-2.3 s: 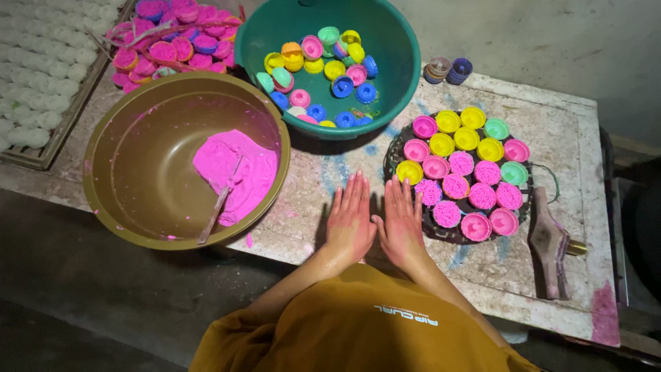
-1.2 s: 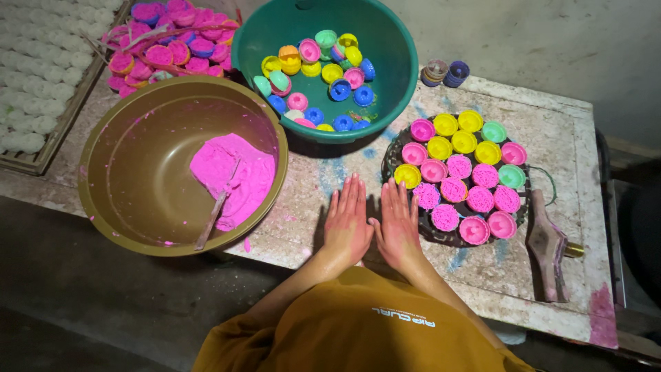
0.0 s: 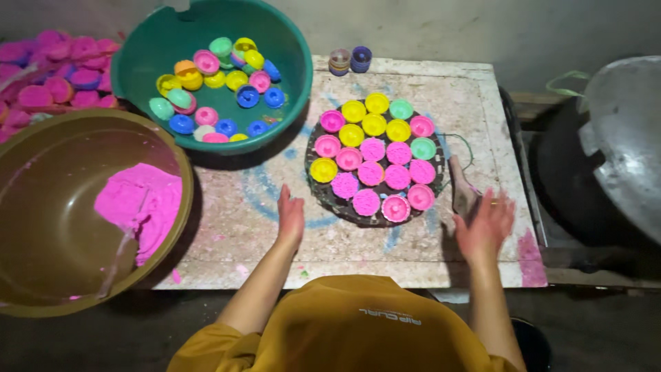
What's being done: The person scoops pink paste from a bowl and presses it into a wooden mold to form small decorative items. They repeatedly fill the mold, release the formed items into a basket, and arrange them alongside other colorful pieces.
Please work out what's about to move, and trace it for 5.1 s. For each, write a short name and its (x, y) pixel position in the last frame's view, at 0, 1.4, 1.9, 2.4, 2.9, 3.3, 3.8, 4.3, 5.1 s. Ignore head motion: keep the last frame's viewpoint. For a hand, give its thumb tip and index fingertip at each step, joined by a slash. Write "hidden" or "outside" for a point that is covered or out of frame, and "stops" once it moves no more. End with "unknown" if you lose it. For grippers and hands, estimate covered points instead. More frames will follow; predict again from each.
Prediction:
wooden dough press with brass nozzle: (467, 196) (146, 359) (44, 285) (54, 273) (50, 259) (43, 248) (117, 229) (89, 225) (46, 232)
flat scooping stick: (120, 253) (120, 253) (144, 222) (164, 196) (172, 202) (179, 208) (155, 186) (165, 196) hidden
left hand: (301, 199)/(282, 181) outside/(89, 356) (16, 317)/(24, 270) (79, 268)/(62, 263) (47, 246)/(2, 246) (37, 243)/outside (135, 244)/(116, 218) (91, 231)/(66, 205) (57, 243)/(3, 211)
right hand: (453, 216)/(491, 186) (147, 347)/(164, 314) (109, 159)/(84, 169) (169, 222)/(176, 210) (188, 227)/(193, 219) (173, 211)/(180, 210) (114, 233)/(98, 225) (115, 225)/(99, 216) (121, 211)/(106, 199)

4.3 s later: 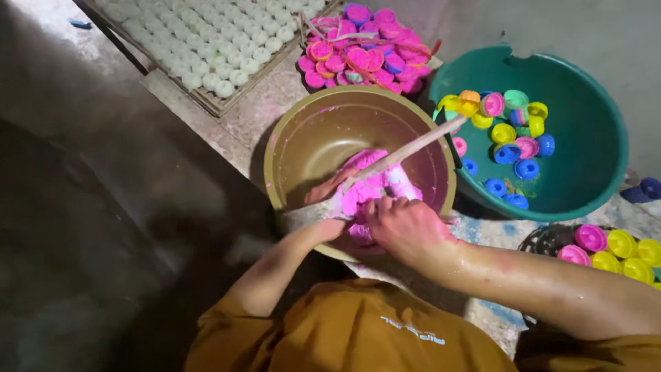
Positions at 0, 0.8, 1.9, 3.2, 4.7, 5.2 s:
wooden dough press with brass nozzle: (353, 188) (343, 182) (337, 129) outside outside outside
flat scooping stick: (444, 219) hidden (374, 190) (396, 203) stops
round black woven tray of molds: (599, 269) (599, 269) (599, 269) (599, 269) (583, 292) (632, 300)
left hand: (357, 197)/(358, 167) (348, 197)/(342, 153) (344, 160)/(304, 103) outside (520, 249)/(523, 247) outside
right hand: (397, 216)/(389, 200) (431, 219)/(422, 199) (381, 195)/(379, 176) outside outside outside

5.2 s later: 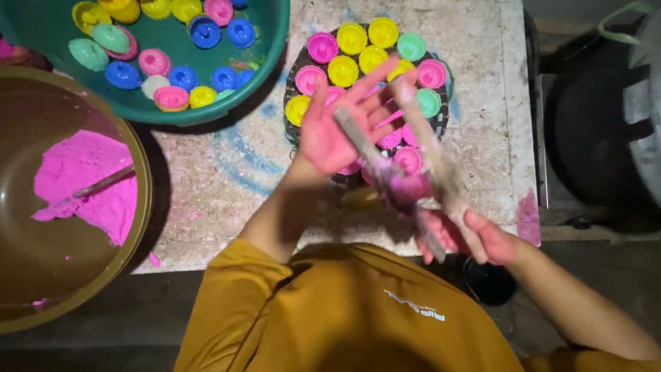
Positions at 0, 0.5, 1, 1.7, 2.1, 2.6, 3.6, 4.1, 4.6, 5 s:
wooden dough press with brass nozzle: (423, 184) (472, 191) (452, 162) (445, 163) (445, 156) (459, 150) (513, 170) (478, 183) (409, 164) (399, 159)
left hand: (316, 91)/(387, 78) (384, 124)/(415, 103) (386, 87)/(399, 85) (388, 82)/(401, 86) (392, 71)/(405, 76) (404, 64)/(418, 72) (371, 187)/(378, 179) (386, 173)/(390, 150) (320, 101)/(343, 116) (322, 106)/(333, 117)
right hand: (474, 215)/(421, 229) (529, 216)/(493, 224) (494, 180)/(465, 202) (481, 180)/(468, 221) (477, 172)/(467, 212) (491, 172)/(481, 199) (540, 212)/(490, 200) (514, 211)/(461, 214) (446, 173)/(458, 206) (428, 174)/(440, 192)

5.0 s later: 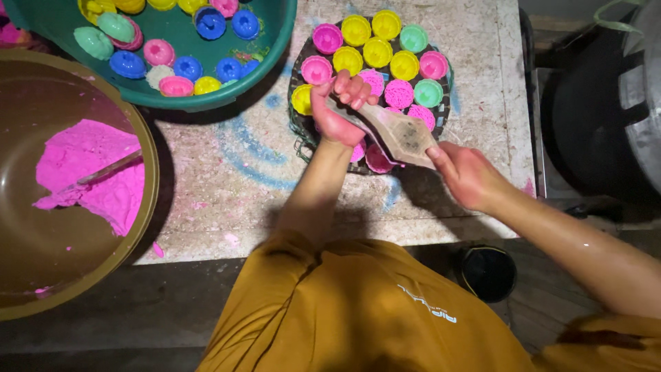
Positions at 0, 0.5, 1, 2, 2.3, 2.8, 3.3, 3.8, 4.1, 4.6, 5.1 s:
wooden dough press with brass nozzle: (403, 134) (404, 129) (406, 128) (484, 119) (528, 144) (538, 177) (535, 177) (322, 306) outside outside outside
flat scooping stick: (106, 172) (106, 172) (106, 172) (106, 172) (106, 172) (106, 172) (106, 172) (106, 172) (106, 172) (106, 172) (53, 130)
round black woven tray of molds: (369, 95) (369, 95) (369, 95) (369, 95) (368, 99) (370, 94) (370, 97) (355, 85) stops
left hand: (326, 81)/(336, 93) (330, 69)/(341, 84) (337, 66)/(345, 81) (338, 186)/(347, 152) (348, 181)/(321, 166) (295, 123)/(289, 94) (286, 80)/(277, 68) (335, 320)/(338, 287) outside/(215, 345) outside/(3, 347) outside
right hand: (432, 149)/(443, 168) (435, 143)/(442, 162) (440, 138)/(446, 158) (500, 153)/(482, 163) (513, 170)/(491, 172) (518, 203)/(500, 202) (518, 206)/(497, 201) (376, 323)/(368, 274) outside/(212, 339) (37, 367)/(33, 328) outside

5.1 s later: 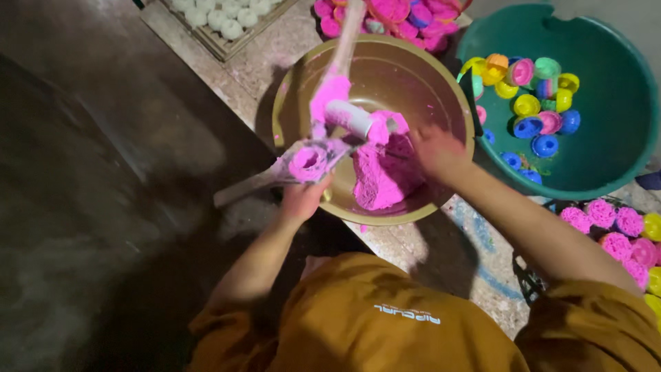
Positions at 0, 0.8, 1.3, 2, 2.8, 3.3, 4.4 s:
wooden dough press with brass nozzle: (315, 145) (323, 160) (356, 170) (357, 156) (350, 159) (362, 156) (349, 108)
flat scooping stick: (405, 132) (429, 160) (448, 181) hidden hidden (455, 189) (387, 181)
left hand: (330, 176)/(329, 161) (348, 163)/(332, 143) (368, 177)/(361, 129) (357, 170)/(357, 131) (363, 171)/(356, 131) (374, 168)/(373, 123) (359, 126)/(338, 83)
right hand: (409, 142)/(409, 131) (412, 211)/(410, 208) (465, 185)/(448, 180) (434, 189)/(424, 173) (420, 200)/(398, 169) (403, 180)/(400, 167) (392, 190)/(390, 163)

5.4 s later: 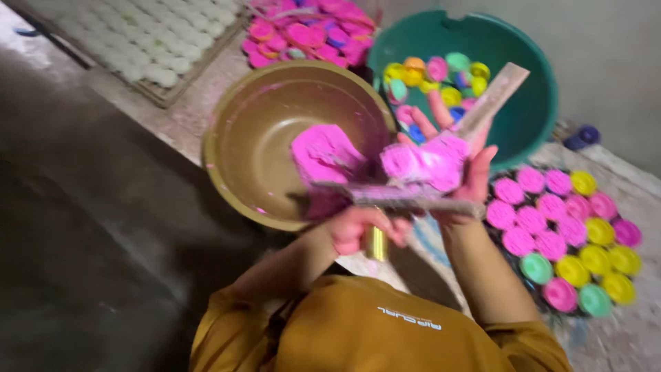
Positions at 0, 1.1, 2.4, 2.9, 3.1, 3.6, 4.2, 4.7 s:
wooden dough press with brass nozzle: (418, 181) outside (622, 302) (625, 298) (630, 290) (629, 301) outside (652, 335)
left hand: (384, 223)/(402, 213) outside (569, 210)/(586, 218) (580, 204)/(599, 213) (587, 204)/(605, 214) (568, 206)/(603, 231) (606, 313)/(614, 265) (599, 228)/(611, 252)
right hand: (494, 161)/(485, 110) outside (656, 335)/(628, 370) outside/(633, 365) outside/(638, 363) outside/(639, 364) outside outside

